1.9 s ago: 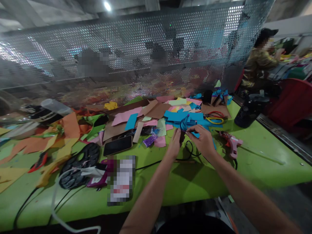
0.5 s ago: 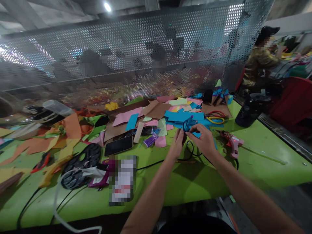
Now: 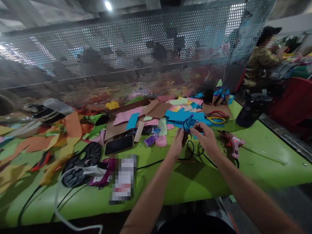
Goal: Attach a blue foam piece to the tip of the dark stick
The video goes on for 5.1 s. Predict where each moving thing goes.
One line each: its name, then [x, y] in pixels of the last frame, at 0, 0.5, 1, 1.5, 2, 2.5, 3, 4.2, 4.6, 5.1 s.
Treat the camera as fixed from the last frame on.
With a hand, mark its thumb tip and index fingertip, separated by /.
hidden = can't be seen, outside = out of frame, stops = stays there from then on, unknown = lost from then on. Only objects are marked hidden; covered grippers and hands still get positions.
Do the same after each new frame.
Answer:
left hand: [184, 128]/[186, 132] [182, 127]/[182, 138] [181, 127]/[181, 138] [182, 127]/[183, 138] [182, 127]/[182, 138] [183, 127]/[182, 139] [181, 127]/[183, 138] [183, 128]/[185, 137] [182, 127]/[184, 138] [183, 128]/[183, 139]
right hand: [191, 129]/[193, 132] [190, 130]/[193, 132] [189, 133]/[187, 134] [188, 133]/[186, 133] [189, 133]/[190, 131] [188, 132]/[192, 131] stops

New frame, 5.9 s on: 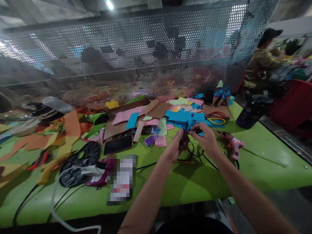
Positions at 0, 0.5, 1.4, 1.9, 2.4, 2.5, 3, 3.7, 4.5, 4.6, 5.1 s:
left hand: [184, 128]/[182, 140] [185, 129]/[185, 140] [182, 128]/[184, 139] [182, 127]/[185, 140] [183, 127]/[186, 141] [183, 127]/[187, 141] [179, 126]/[185, 140] [179, 127]/[189, 141] stops

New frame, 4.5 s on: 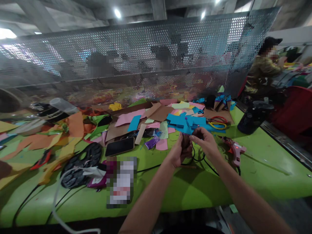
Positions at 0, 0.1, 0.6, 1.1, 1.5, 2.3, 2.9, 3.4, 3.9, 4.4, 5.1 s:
left hand: [181, 130]/[190, 145] [182, 131]/[190, 145] [182, 130]/[190, 144] [182, 130]/[191, 146] [181, 130]/[190, 145] [180, 130]/[191, 144] [183, 131]/[189, 143] [184, 133]/[188, 142] [185, 132]/[187, 135] [183, 130]/[185, 135] [185, 131]/[184, 134]
right hand: [190, 137]/[195, 136] [189, 137]/[195, 136] [191, 135]/[195, 135] [190, 136]/[196, 136] [190, 135]/[196, 139] [191, 134]/[196, 139] [190, 135]/[196, 138] [190, 135]/[195, 138] [196, 134]/[194, 136] [186, 145]/[184, 140] [185, 145]/[184, 141]

